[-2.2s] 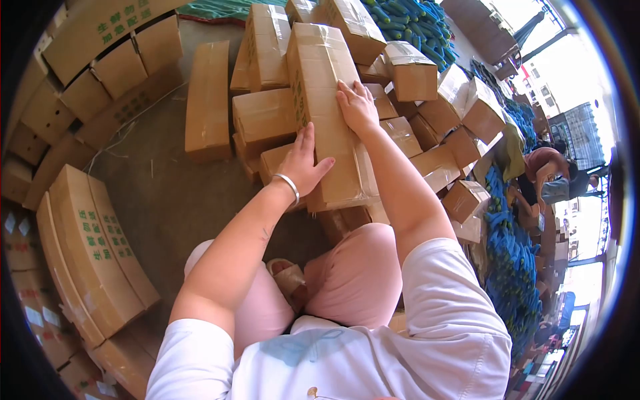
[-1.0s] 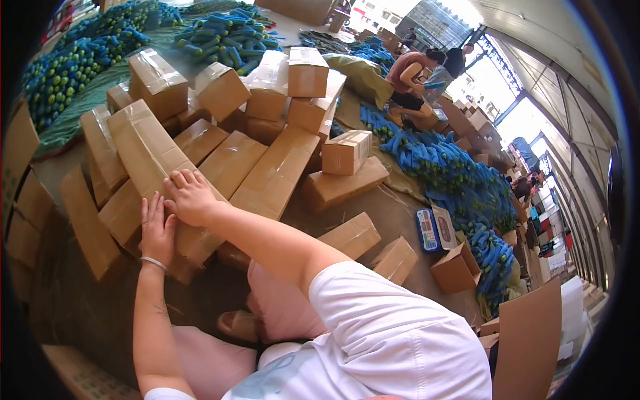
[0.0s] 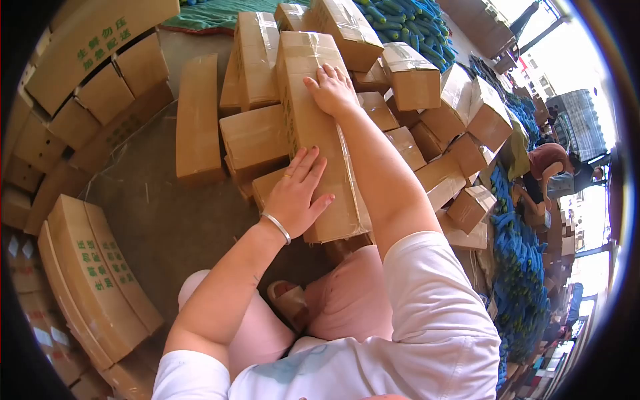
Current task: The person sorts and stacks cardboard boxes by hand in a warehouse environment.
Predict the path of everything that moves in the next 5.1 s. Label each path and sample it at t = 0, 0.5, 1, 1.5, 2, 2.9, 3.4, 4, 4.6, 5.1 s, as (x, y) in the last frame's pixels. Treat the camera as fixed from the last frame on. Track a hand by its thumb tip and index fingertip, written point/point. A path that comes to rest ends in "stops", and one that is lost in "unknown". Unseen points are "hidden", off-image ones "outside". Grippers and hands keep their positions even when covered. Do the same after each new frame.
long taped cardboard box: (318, 130) (326, 135) (324, 139) (333, 138) (495, 253) (111, 369) (59, 331) (64, 322) (58, 313) (62, 309)
left hand: (327, 196)/(322, 160) (290, 148)/(281, 144) (275, 144)/(291, 158) (263, 160)/(290, 163) unknown
right hand: (306, 80)/(321, 68) (347, 128)/(370, 119) (356, 141)/(365, 148) (374, 203)/(394, 173) (557, 352)/(565, 238) outside/(112, 369) (57, 351)/(55, 317) (108, 384)/(91, 340) (103, 387)/(86, 344) (291, 328)/(296, 291)

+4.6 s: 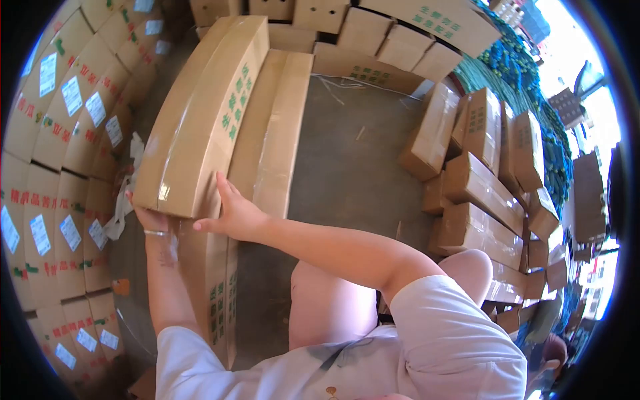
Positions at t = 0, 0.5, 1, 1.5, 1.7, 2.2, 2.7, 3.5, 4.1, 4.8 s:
long taped cardboard box: (202, 112) (223, 114) (223, 114) hidden hidden hidden hidden hidden hidden hidden
left hand: (129, 190)/(147, 169) (167, 191)/(158, 180) (513, 325)/(522, 301) (499, 308)/(506, 298) (484, 288)/(488, 278) (496, 285)/(493, 283) (500, 299)/(497, 295) (506, 288)/(504, 291) (502, 293)/(501, 292) (508, 281)/(505, 285)
right hand: (197, 225)/(230, 169) (492, 282)/(503, 264) (498, 320)/(499, 311) (497, 321)/(498, 316) (491, 331)/(491, 329) (494, 335)/(492, 334) (491, 338)/(489, 336) unknown

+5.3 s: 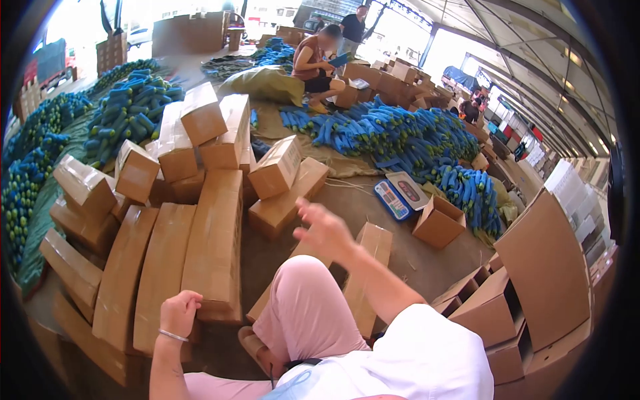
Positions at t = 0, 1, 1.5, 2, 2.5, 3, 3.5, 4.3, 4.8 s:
left hand: (192, 297)/(197, 298) (189, 299)/(193, 301) (190, 303)/(193, 304) (188, 299)/(192, 299) (185, 304)/(187, 302) (185, 309)/(192, 305) (187, 299)/(187, 302) (196, 303)/(191, 304) (189, 302)/(192, 298)
right hand: (299, 230)/(300, 204) (287, 259)/(288, 245) (287, 258)/(288, 246) (288, 258)/(289, 248) (286, 259)/(286, 248) (285, 262)/(284, 249) (280, 263)/(280, 251) (289, 257)/(289, 247) (288, 260)/(288, 249)

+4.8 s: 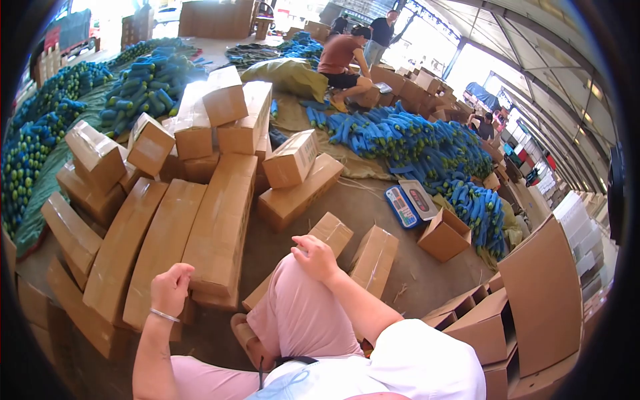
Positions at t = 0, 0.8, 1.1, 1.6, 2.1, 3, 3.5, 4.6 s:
left hand: (188, 281)/(191, 277) (177, 278)/(180, 269) (176, 272)/(178, 263) (184, 277)/(184, 265) (183, 275)/(185, 262) (174, 269)/(172, 257) (172, 272)/(171, 260) (173, 278)/(170, 264)
right hand: (294, 251)/(295, 240) (351, 182)/(358, 166) (302, 218)/(303, 184) (289, 251)/(289, 238) (289, 250)/(290, 237) (441, 198)/(459, 193) (451, 195)/(468, 190) (445, 197)/(462, 191)

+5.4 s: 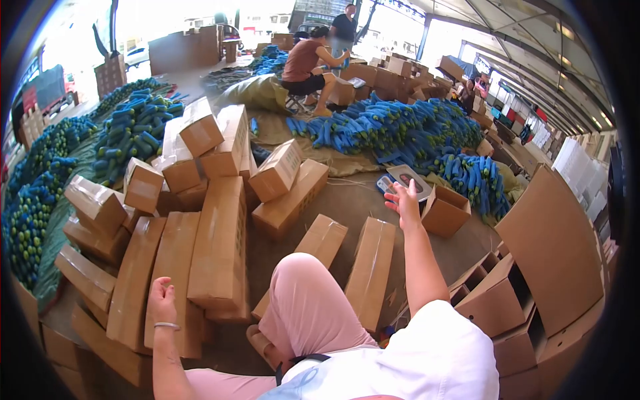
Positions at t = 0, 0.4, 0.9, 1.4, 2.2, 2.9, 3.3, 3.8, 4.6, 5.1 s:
left hand: (171, 288)/(168, 281) (169, 289)/(166, 281) (170, 289)/(166, 281) (167, 291)/(167, 284) (182, 295)/(182, 282) (183, 289)/(183, 279) (180, 291)/(180, 279) (176, 292)/(176, 282) (168, 291)/(168, 282) (167, 295)/(166, 282)
right hand: (396, 182)/(412, 180) (397, 167)/(415, 162) (389, 158)/(406, 146) (311, 223)/(320, 186) (291, 272)/(291, 246) (290, 269)/(291, 242) (289, 272)/(291, 246) (287, 274)/(289, 247) (404, 174)/(396, 175) (291, 267)/(293, 246)

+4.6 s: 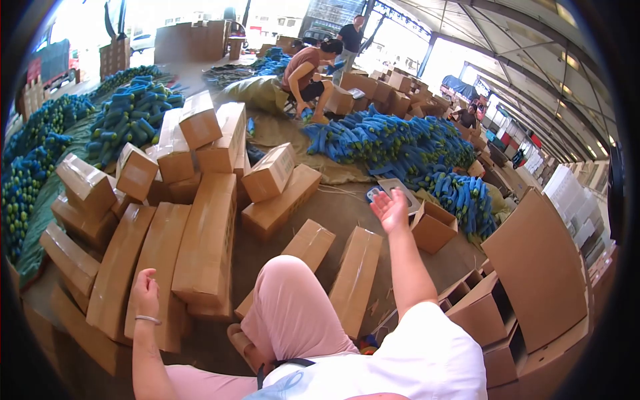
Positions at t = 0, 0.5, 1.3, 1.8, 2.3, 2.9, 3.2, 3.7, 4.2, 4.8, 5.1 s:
taped cardboard box with green print: (355, 280) (355, 280) (355, 280) (355, 280) (355, 280) (355, 280) (359, 271) (360, 272) (365, 278) (370, 279) (376, 274)
left hand: (154, 281)/(154, 272) (152, 285)/(152, 272) (155, 279)/(156, 272) (158, 283)/(158, 270) (151, 288)/(150, 279) (162, 287)/(154, 272) (192, 294)/(181, 281) (223, 284)/(212, 273) (205, 288)/(197, 278) (369, 277)/(365, 274) (371, 290)/(357, 294)
right hand: (398, 186)/(389, 186) (279, 267)/(282, 247) (281, 268)/(285, 250) (281, 267)/(284, 250) (329, 227)/(332, 214) (343, 291)/(368, 285) (336, 290)/(367, 285) (337, 286)/(368, 283) (355, 295)/(380, 285) (367, 296)/(384, 288) (365, 298)/(384, 289)

